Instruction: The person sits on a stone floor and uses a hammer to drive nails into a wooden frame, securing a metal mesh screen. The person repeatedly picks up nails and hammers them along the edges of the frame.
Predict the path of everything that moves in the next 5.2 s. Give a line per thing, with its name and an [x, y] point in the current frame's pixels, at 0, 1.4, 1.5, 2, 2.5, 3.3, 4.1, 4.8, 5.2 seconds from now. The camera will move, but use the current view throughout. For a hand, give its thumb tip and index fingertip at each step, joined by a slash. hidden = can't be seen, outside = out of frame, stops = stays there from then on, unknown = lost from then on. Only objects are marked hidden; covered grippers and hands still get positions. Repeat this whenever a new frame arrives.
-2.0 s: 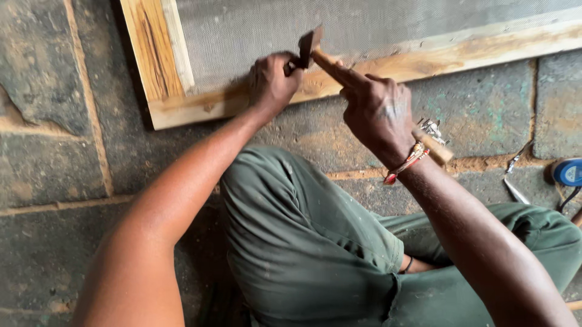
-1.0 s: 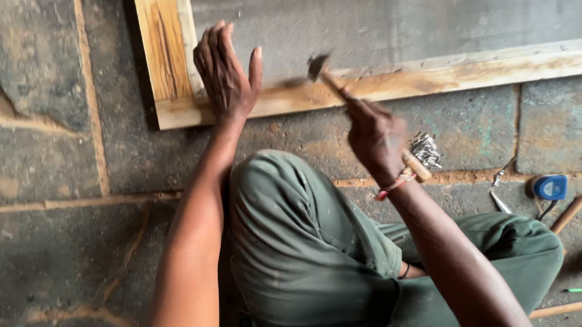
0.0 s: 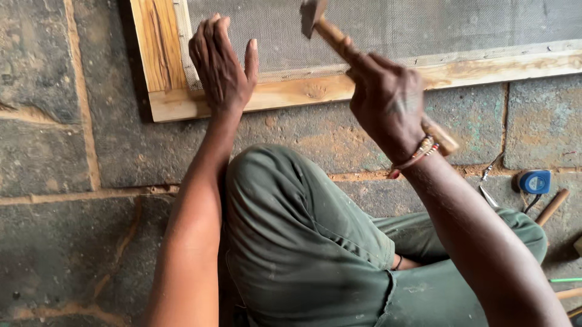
wooden-handled hammer: [350, 53] [388, 179] [388, 179] [388, 179] [388, 179] [388, 179] [372, 167] [374, 154] [329, 56]
small metal nail: hidden hidden hidden hidden hidden [383, 128] [257, 72] [264, 71] [267, 72]
left hand: [251, 49]/[224, 27] [240, 42]/[218, 23] [244, 42]/[223, 25] [244, 43]/[219, 23] [362, 116]/[358, 110] [368, 128]/[373, 126] [255, 66]/[253, 68] [265, 69]/[258, 73] [260, 69]/[257, 80]
right hand: [359, 72]/[342, 60] [432, 129]/[423, 142] [445, 122]/[438, 137] [417, 129]/[427, 133] [433, 133]/[437, 127] [396, 142]/[395, 127] [366, 178]/[373, 155] [372, 166]/[372, 151] [326, 62]/[318, 46]

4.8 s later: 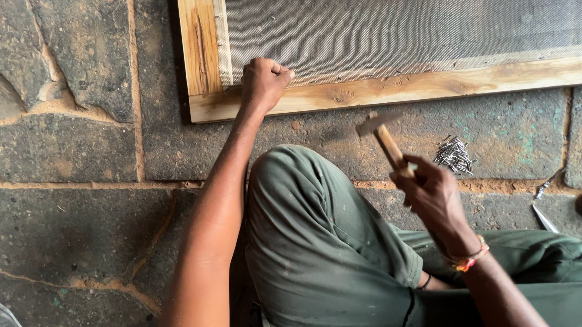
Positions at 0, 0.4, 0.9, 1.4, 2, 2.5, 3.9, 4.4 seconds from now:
wooden-handled hammer: [398, 163] [350, 61] [339, 53] [343, 67] [335, 84] [342, 83] [330, 53] [325, 37]
left hand: [293, 74]/[286, 78] [289, 74]/[284, 84] [290, 73]/[284, 87] [290, 77]/[288, 85] [292, 80]/[290, 82] [213, 47]/[184, 31] [217, 47]/[181, 46] [215, 47]/[179, 43]
right hand: [395, 177]/[398, 160] [350, 67]/[343, 51] [341, 49]/[326, 41] [348, 75]/[339, 58] [339, 95]/[337, 74] [348, 97]/[353, 84] [348, 52]/[334, 46] [342, 46]/[333, 41]

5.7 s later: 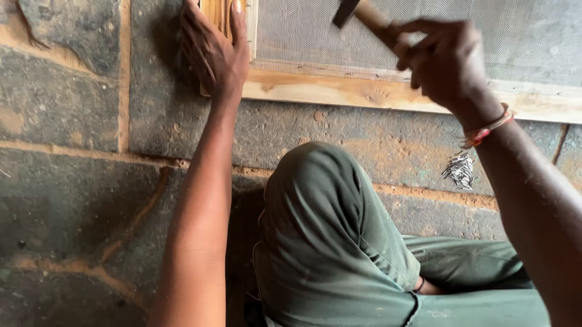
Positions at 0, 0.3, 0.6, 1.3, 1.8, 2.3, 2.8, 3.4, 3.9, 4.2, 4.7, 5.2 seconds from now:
wooden-handled hammer: [391, 38] [385, 68] [383, 74] [368, 86] [390, 149] [406, 184] [427, 194] stops
wooden frame with mesh screen: [491, 32] [491, 32] [491, 32] [491, 32] [491, 32] [491, 32] [567, 21] outside outside outside outside outside
left hand: [235, 20]/[184, 2] [237, 17]/[187, 2] [236, 18]/[188, 5] [225, 21]/[174, 9] [267, 16]/outside [370, 12]/outside [328, 104]/[330, 49] [441, 36]/[384, 8] [453, 27]/[389, 16] outside outside outside
right hand: [395, 73]/[390, 77] [394, 62]/[381, 52] [391, 71]/[380, 62] [374, 98]/[365, 81] [392, 155]/[391, 141] [394, 189]/[397, 170] outside outside [536, 128]/[552, 146] [490, 100]/[504, 102] [508, 23]/outside [500, 64]/[526, 40]

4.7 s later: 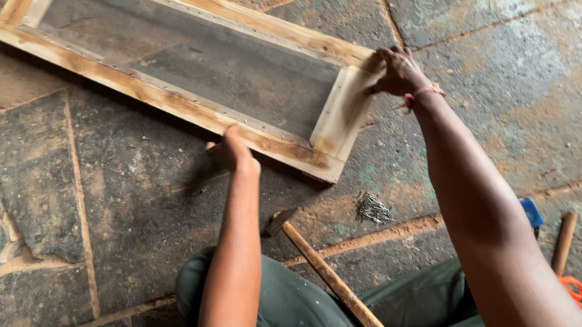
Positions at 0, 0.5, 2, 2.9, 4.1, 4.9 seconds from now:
wooden-handled hammer: [323, 269] [323, 269] [323, 269] [323, 269] [319, 287] [337, 164]
wooden frame with mesh screen: [189, 65] [212, 62] [304, 142] [310, 156] stops
small metal nail: hidden hidden hidden [362, 224] [302, 182] [301, 182]
left hand: [236, 124]/[214, 133] [234, 125]/[217, 132] [270, 118]/[252, 113] [361, 226]/[360, 222] [301, 181]/[299, 187] [299, 181]/[299, 188]
right hand: [366, 94]/[375, 56] [369, 128]/[381, 102] [386, 222]/[384, 216] [363, 224]/[371, 219] [333, 303]/[329, 282] [358, 169]/[351, 156]

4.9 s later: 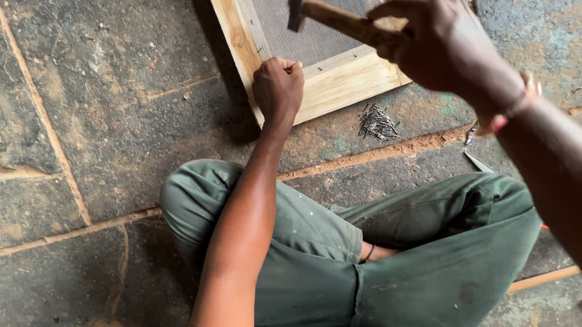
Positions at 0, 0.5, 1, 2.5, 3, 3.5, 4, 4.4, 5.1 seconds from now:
wooden-handled hammer: [359, 29] [363, 32] [358, 33] [347, 96] [347, 98] [357, 73] [366, 56] [361, 81] [368, 93]
left hand: [297, 64]/[296, 74] [294, 66]/[297, 76] [300, 65]/[299, 75] [249, 48]/[217, 52] [253, 46]/[219, 51] [256, 47]/[223, 50] stops
right hand: [384, 42]/[378, 21] [364, 37]/[354, 22] [381, 42]/[365, 25] [367, 119]/[357, 99] [366, 125]/[353, 105] [364, 119]/[352, 97] [374, 86]/[364, 75] [374, 88]/[363, 81] [370, 131]/[362, 118]

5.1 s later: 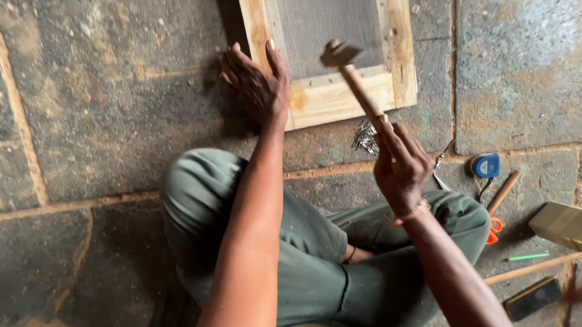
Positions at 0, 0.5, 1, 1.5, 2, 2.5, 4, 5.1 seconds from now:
wooden-handled hammer: [368, 104] [436, 103] [436, 97] [436, 97] [436, 97] [436, 97] [430, 100] [393, 81]
small metal nail: hidden hidden hidden hidden hidden [388, 137] [324, 74] [324, 80]
left hand: [270, 46]/[232, 43] [318, 41]/[290, 9] [345, 60]/[326, 18] [338, 29]/[310, 2] [337, 22]/outside [352, 24]/[322, 0] [326, 73]/[319, 82] [320, 80]/[316, 84]
right hand: [378, 134]/[374, 121] [430, 119]/[448, 104] [401, 110]/[430, 76] [400, 113]/[392, 109] [398, 128]/[397, 129] [396, 135]/[393, 134] [413, 117]/[435, 109] [408, 83]/[387, 70]

